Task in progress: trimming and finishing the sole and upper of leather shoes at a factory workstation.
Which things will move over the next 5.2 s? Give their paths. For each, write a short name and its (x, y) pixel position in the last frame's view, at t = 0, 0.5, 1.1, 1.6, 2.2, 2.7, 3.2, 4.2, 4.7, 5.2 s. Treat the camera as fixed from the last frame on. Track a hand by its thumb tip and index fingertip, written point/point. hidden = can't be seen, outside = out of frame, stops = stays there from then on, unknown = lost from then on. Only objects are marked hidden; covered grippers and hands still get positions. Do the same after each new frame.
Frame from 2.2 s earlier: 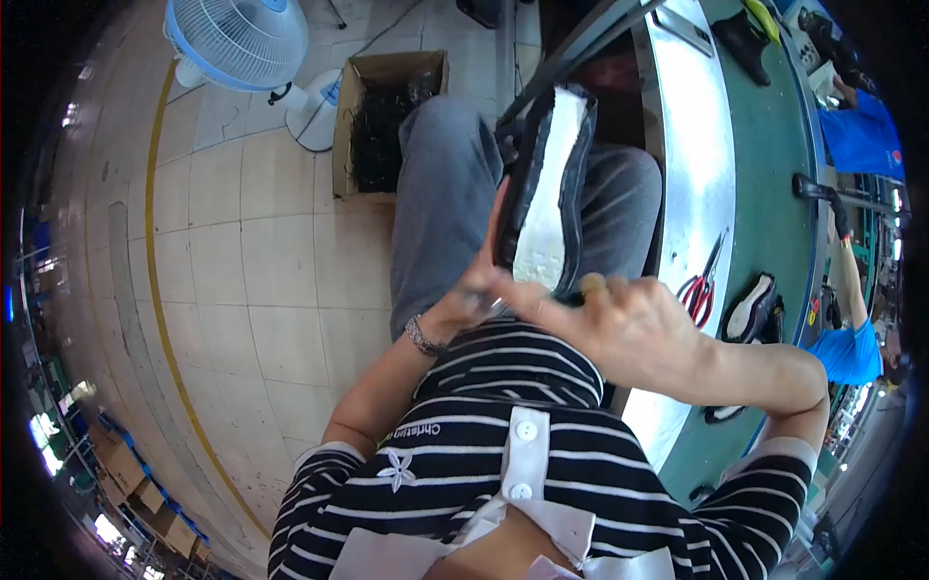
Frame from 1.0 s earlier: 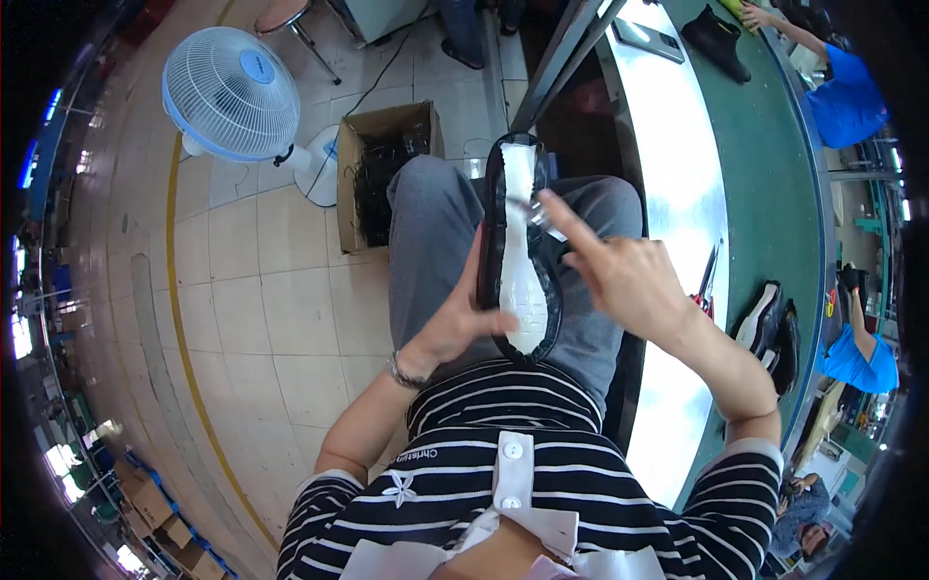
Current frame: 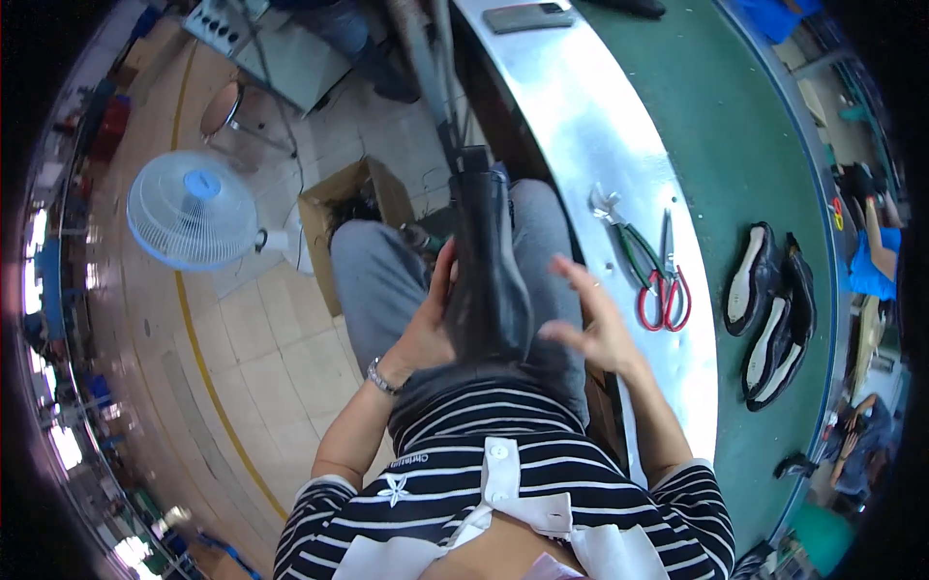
black leather ankle boot with white insole: (486, 268) (617, 191) (634, 162) (623, 136) (687, 150) (738, 191) (750, 203) stops
black leather ankle boot with white insole: (631, 6) (631, 6) (631, 6) (631, 6) (631, 6) (631, 6) outside (627, 159) (385, 268) (423, 299)
green-handled lasting pliers: (624, 236) (624, 236) (624, 236) (624, 236) (624, 236) (624, 236) (624, 236) (624, 236) (631, 241) (585, 230)
thin black tie strap: hidden hidden hidden hidden hidden hidden hidden hidden (373, 307) (403, 251)
left hand: (490, 354)/(459, 246) (591, 264)/(594, 127) (615, 231)/(640, 133) (612, 199)/(618, 111) (686, 156)/(682, 81) (570, 147)/(560, 105) (587, 151)/(575, 111) (602, 266)/(600, 122) (396, 335)/(391, 292) (399, 276)/(412, 264)
right hand: (551, 328)/(562, 259) (671, 273)/(692, 188) (659, 195)/(652, 129) (642, 177)/(651, 100) (667, 177)/(676, 164) (716, 175)/(742, 162) outside (696, 51)/(684, 84) (619, 246)/(648, 220) (579, 242)/(586, 205)

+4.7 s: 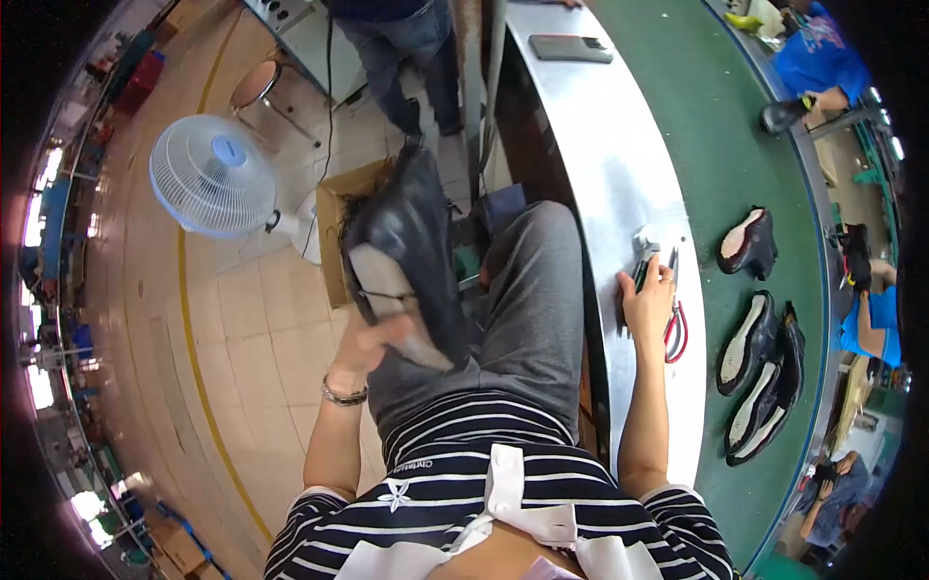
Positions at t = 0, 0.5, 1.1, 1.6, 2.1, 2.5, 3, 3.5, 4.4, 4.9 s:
black leather ankle boot with white insole: (406, 261) (422, 291) (420, 269) (423, 268) (431, 284) (435, 284) (442, 286) (433, 285) (436, 297) (443, 293)
green-handled lasting pliers: (640, 273) (603, 252) (468, 226) (473, 232) (448, 216) (427, 181) (436, 188) (626, 232) (618, 251) (618, 251)
red-handled scissors: (675, 316) (675, 316) (675, 316) (675, 316) (675, 316) (675, 316) (675, 316) (675, 316) (502, 329) (420, 315)
thin black tie strap: (389, 296) (426, 245) (447, 252) (448, 254) (448, 256) (447, 251) (445, 246) (427, 247) (443, 251) (442, 248)
left hand: (409, 325)/(408, 285) (423, 268)/(433, 261) (428, 210)/(437, 187) (427, 215)/(437, 191) (432, 205)/(442, 193) (429, 210)/(439, 188) (437, 224)/(439, 187) (431, 187)/(446, 194) (456, 195)/(462, 198) (446, 190)/(450, 174)
right hand: (628, 277)/(658, 255) (596, 263)/(606, 231) (475, 243)/(468, 212) (486, 269)/(477, 213) (505, 250)/(469, 191) (482, 219)/(439, 158) (483, 223)/(450, 167) (622, 258)/(643, 234) (550, 390)/(534, 361) (500, 329)/(483, 377)

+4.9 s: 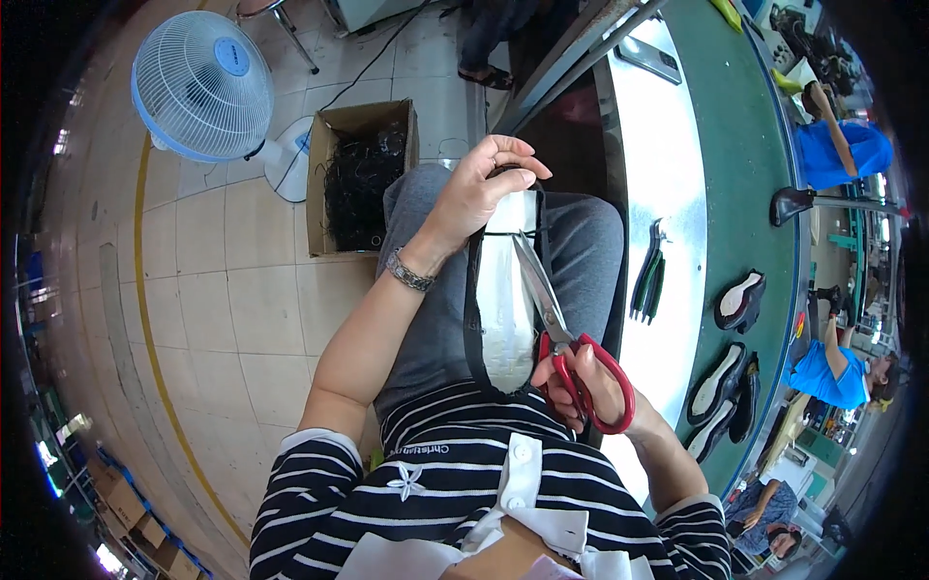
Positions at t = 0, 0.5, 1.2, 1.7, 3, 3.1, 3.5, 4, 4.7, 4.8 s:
black leather ankle boot with white insole: (505, 287) (515, 280) (536, 275) (536, 275) (573, 192) (581, 198) (571, 195) (572, 192) (607, 204) (606, 203)
green-handled lasting pliers: (650, 270) (650, 270) (650, 270) (655, 248) (661, 226) (660, 234) (688, 206) (669, 196) (648, 187) (648, 186)
red-handled scissors: (563, 345) (564, 351) (657, 332) (666, 332) stops
left hand: (528, 172)/(531, 154) (496, 150)/(510, 134) (448, 250)/(443, 236) (406, 171)/(376, 127) (574, 232)/(590, 156) (576, 237)/(598, 165) (575, 232)/(595, 178) (576, 229)/(592, 173) (567, 214)/(581, 167) (569, 214)/(582, 167)
right hand: (584, 346)/(536, 382) (557, 363)/(559, 395) (648, 345)/(663, 341) (637, 250)/(662, 242) (631, 231)/(621, 192) (627, 248)/(631, 208) (664, 236)/(662, 184) (637, 217)/(641, 171) (608, 206)/(622, 151) (609, 214)/(619, 159)

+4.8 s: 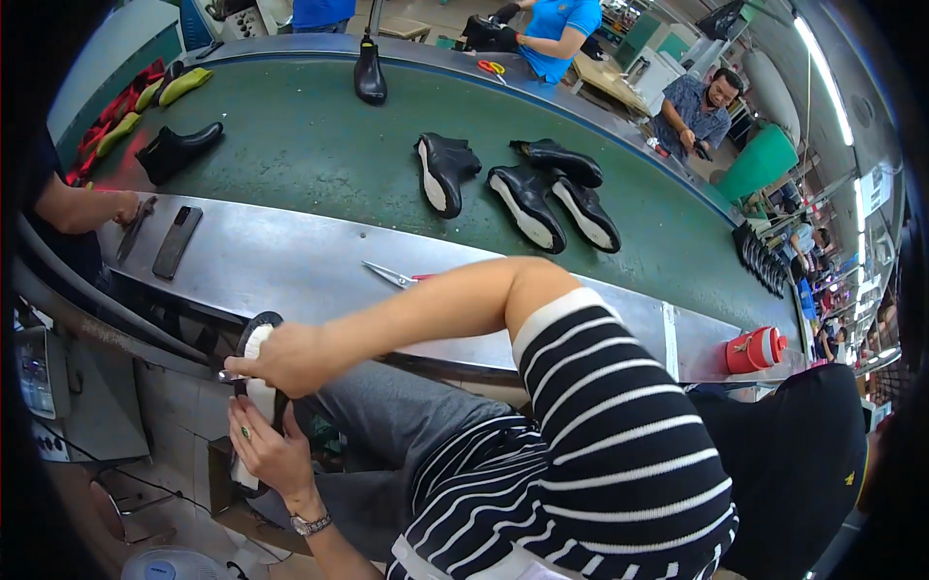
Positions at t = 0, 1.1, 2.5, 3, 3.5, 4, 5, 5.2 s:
black leather ankle boot with white insole: (255, 406) (255, 423) (244, 436) (309, 506) (317, 523) (311, 509) (323, 509) (319, 508)
green-handled lasting pliers: (235, 376) (278, 376) (262, 410) (336, 407) (334, 479) (359, 467) (276, 478) (297, 483)
left hand: (281, 406)/(240, 395) (290, 423)/(242, 410) (289, 453)/(231, 443) (332, 497)/(281, 501) (327, 527)/(336, 527) (294, 516)/(287, 477) (315, 498)/(287, 472) (325, 502)/(288, 474)
right hand: (273, 388)/(229, 369) (295, 391)/(247, 379) (282, 427)/(231, 412) (340, 439)/(304, 419) (350, 500)/(301, 506) (373, 474)/(319, 503) (296, 493)/(253, 516) (314, 483)/(270, 510)

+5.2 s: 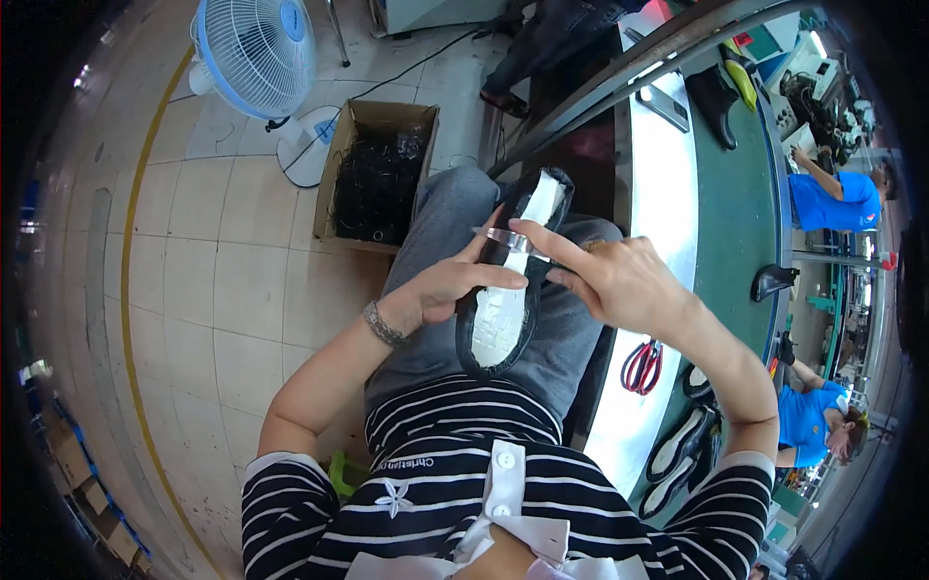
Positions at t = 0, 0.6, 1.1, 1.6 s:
green-handled lasting pliers: (525, 246) (529, 265) (500, 304) (505, 313)
left hand: (524, 285)/(501, 224) (507, 291)/(495, 245) (501, 345)/(492, 239) (502, 358)/(491, 259)
right hand: (561, 281)/(531, 221) (548, 300)/(516, 234) (551, 334)/(498, 284) (534, 330)/(501, 279)

